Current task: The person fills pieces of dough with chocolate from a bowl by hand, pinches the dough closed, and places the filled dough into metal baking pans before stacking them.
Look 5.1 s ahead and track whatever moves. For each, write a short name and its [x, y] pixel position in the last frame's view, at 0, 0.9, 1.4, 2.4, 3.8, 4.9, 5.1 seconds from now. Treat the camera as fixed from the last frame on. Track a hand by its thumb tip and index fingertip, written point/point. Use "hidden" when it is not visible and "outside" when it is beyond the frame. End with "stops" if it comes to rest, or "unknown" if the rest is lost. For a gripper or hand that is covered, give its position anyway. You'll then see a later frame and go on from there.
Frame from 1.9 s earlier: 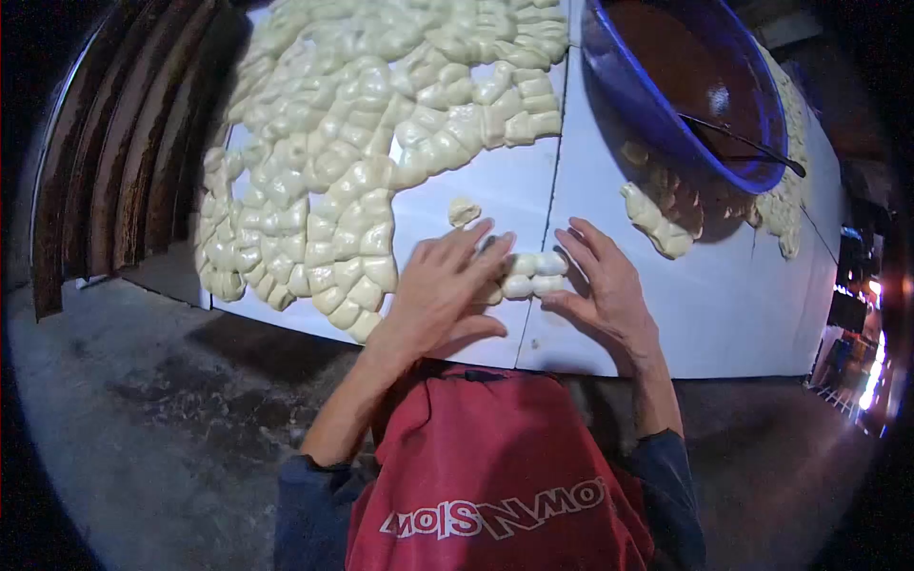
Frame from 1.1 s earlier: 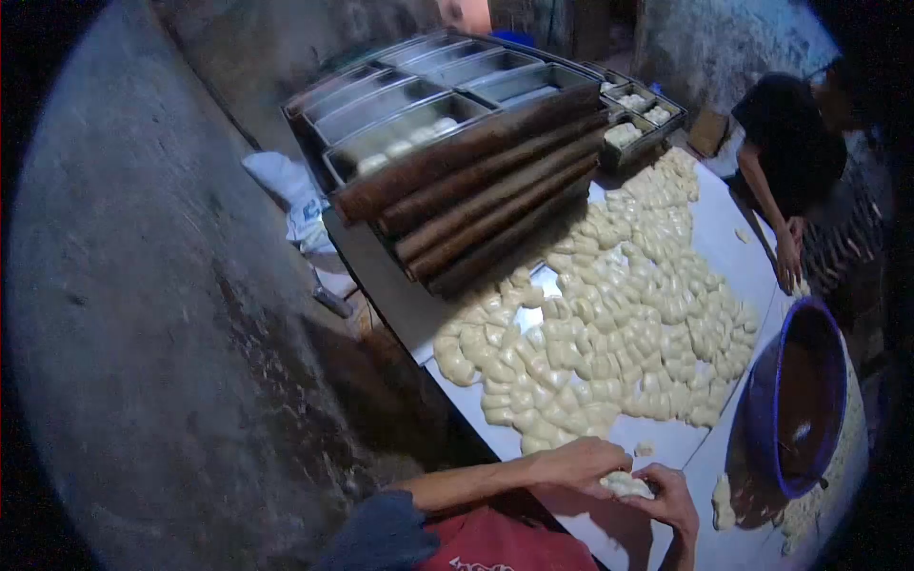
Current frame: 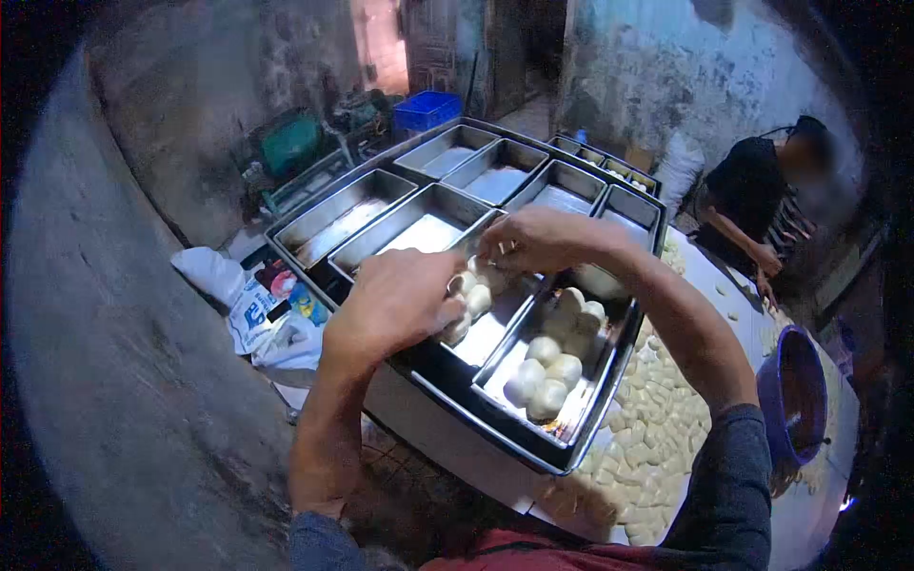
left hand: [462, 309]/[456, 269] [436, 256]/[425, 257] [439, 260]/[420, 262] [449, 253]/[439, 254] [342, 440]/[338, 442] [355, 470]/[348, 473] [319, 459]/[312, 458]
right hand: [506, 265]/[487, 259] [475, 257]/[474, 242] [432, 207]/[434, 202] [200, 369]/[205, 370] [444, 138]/[445, 133] [395, 116]/[396, 117] [392, 119]/[394, 117]

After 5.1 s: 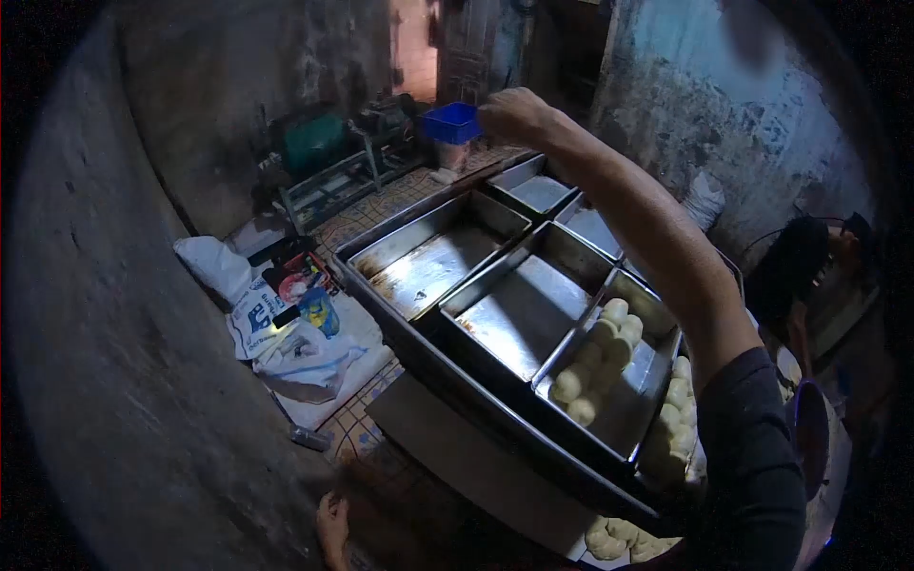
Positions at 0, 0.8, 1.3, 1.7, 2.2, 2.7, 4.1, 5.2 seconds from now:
pale dough piece: hidden hidden hidden hidden hidden hidden [723, 521] [754, 524]
left hand: [346, 501]/[335, 498] [371, 535]/[362, 527] [332, 488]/[313, 478] [302, 446]/[274, 429] [435, 558]/[423, 552] outside [712, 527]/[712, 514] [754, 525]/[750, 513]
right hand: [490, 132]/[491, 130] [534, 172]/[541, 172] [413, 165]/[420, 163] [227, 437]/[225, 428] [767, 363]/[761, 345] [715, 527]/[713, 526] [724, 528]/[721, 523] [756, 523]/[752, 520]

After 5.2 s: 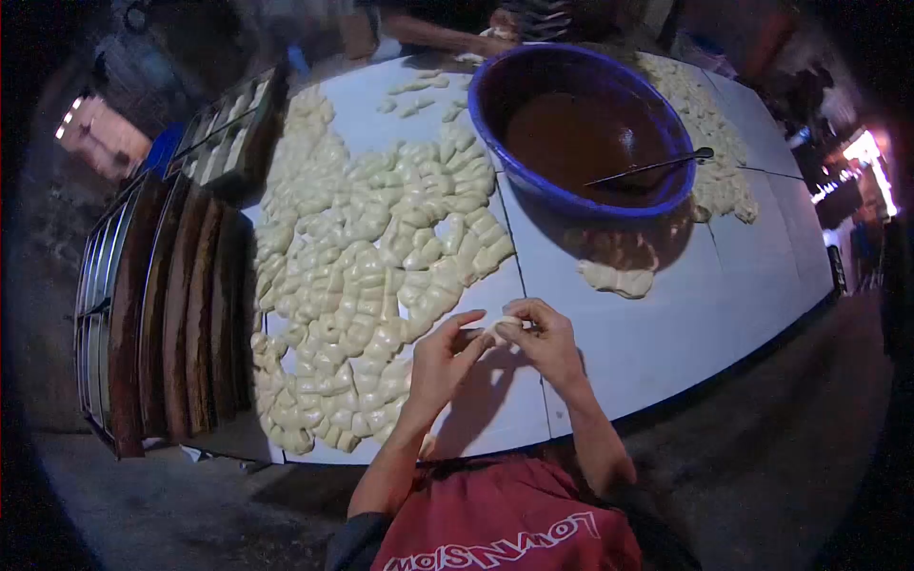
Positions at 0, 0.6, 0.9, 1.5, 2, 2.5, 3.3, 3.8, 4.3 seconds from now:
pale dough piece: [506, 328] [579, 213] [570, 183] [578, 180] [498, 295] [468, 322] [478, 357] [485, 369] [485, 369]
left hand: [489, 339]/[480, 314] [577, 279]/[545, 236] [529, 297]/[525, 283] [540, 279]/[544, 269] [465, 299]/[472, 296] [456, 301]/[461, 298] [461, 354]/[468, 346] [377, 389]/[357, 367] [399, 393]/[377, 367]
right hand: [504, 326]/[506, 318] [597, 182]/[591, 185] [571, 180]/[573, 179] [572, 143]/[569, 154] [499, 313]/[501, 273] [468, 328]/[462, 310] [466, 372]/[468, 351] [389, 374]/[399, 359] [413, 354]/[414, 350]

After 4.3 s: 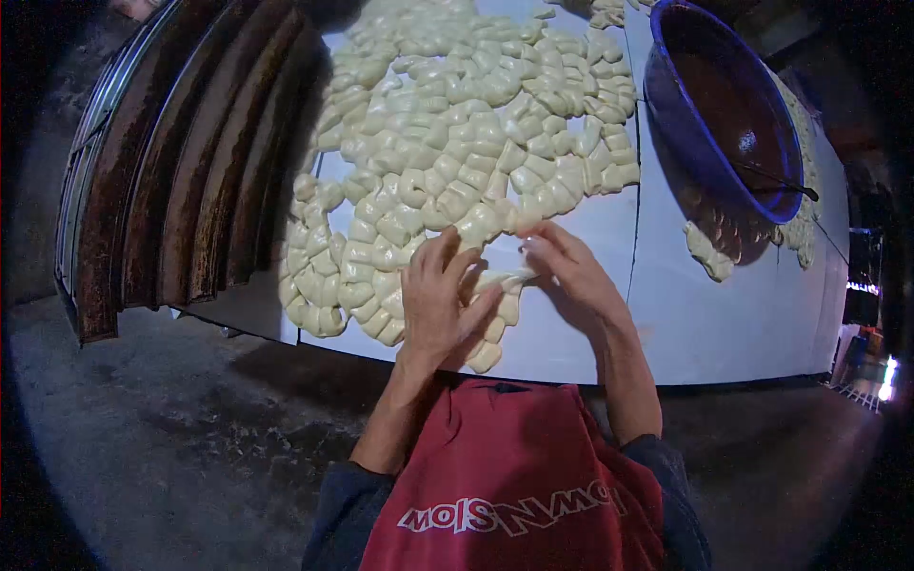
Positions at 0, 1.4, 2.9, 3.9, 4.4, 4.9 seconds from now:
pale dough piece: [510, 277] [607, 257] [728, 189] [623, 218] [614, 259] [586, 278]
left hand: [493, 292]/[476, 253] [587, 259]/[586, 246] [707, 184]/[712, 195] [620, 214]/[623, 205] [604, 244]/[605, 241] [491, 245]/[486, 226]
right hand: [532, 251]/[524, 246] [607, 257]/[603, 249] [742, 156]/[734, 159] [625, 231]/[636, 218] [616, 262]/[625, 245] [576, 300]/[586, 269]

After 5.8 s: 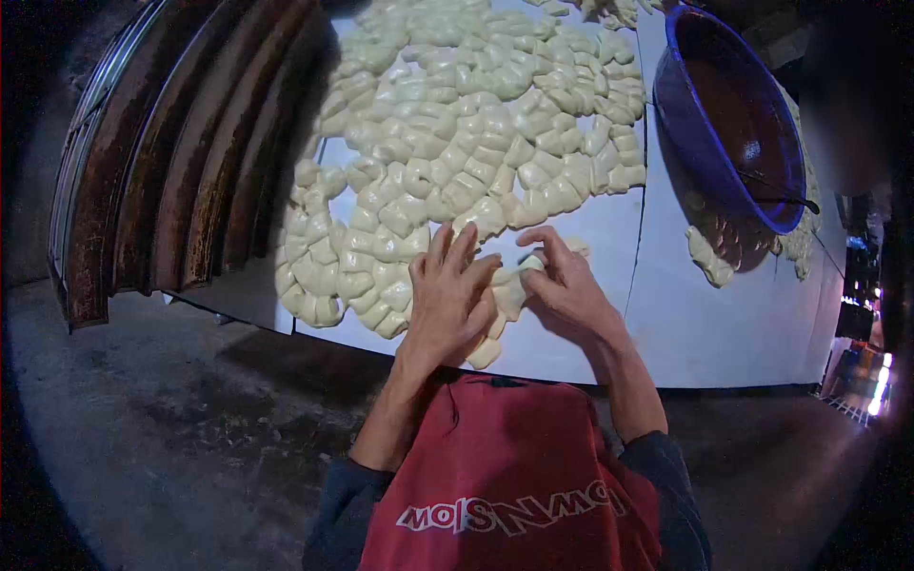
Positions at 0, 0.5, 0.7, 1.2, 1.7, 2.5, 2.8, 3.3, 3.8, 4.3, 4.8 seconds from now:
pale dough piece: [514, 274] [522, 278] [525, 278] [527, 280] [596, 252] [734, 242] [757, 164] [729, 153] [760, 171] [674, 212] [674, 221]
left hand: [486, 295]/[493, 259] [491, 286]/[486, 271] [479, 286]/[479, 265] [519, 311]/[510, 255] [551, 313]/[517, 243] [735, 265]/[711, 181] [688, 247]/[684, 210] [686, 248]/[680, 232] [715, 220]/[709, 211] [659, 215]/[652, 199] [668, 221]/[661, 210]
right hand: [526, 277]/[527, 263] [533, 281]/[539, 281] [545, 271]/[543, 262] [533, 289]/[533, 276] [609, 263]/[590, 224] [741, 233]/[729, 220] [756, 147]/[747, 150] [722, 151]/[722, 151] [764, 145]/[755, 142] [654, 236]/[671, 209] [654, 248]/[661, 224]

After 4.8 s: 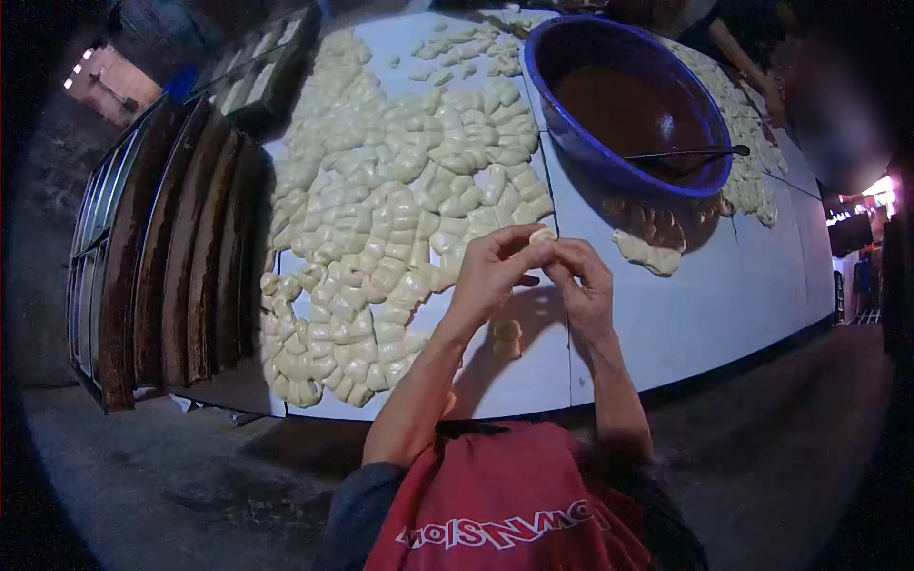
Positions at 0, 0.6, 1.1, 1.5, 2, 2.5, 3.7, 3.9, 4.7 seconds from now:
pale dough piece: [541, 241] [544, 287] [531, 346] hidden hidden hidden [535, 346] stops
pale dough piece: hidden hidden hidden [445, 349] [464, 340] [488, 312] [624, 145] [619, 151] [546, 242]
left hand: [542, 242]/[544, 233] [535, 282]/[536, 284] [507, 356]/[510, 317] [432, 335]/[427, 314] [410, 352]/[404, 334] [470, 382]/[447, 327] [563, 251]/[560, 239] [562, 262]/[560, 251] [525, 236]/[527, 229]
right hand: [545, 270]/[543, 247] [546, 288]/[554, 277] [534, 346]/[538, 330] [507, 343]/[512, 322] [468, 339]/[462, 328] [504, 305]/[490, 291] [620, 145]/[621, 145] [618, 154]/[618, 153] [540, 267]/[552, 223]

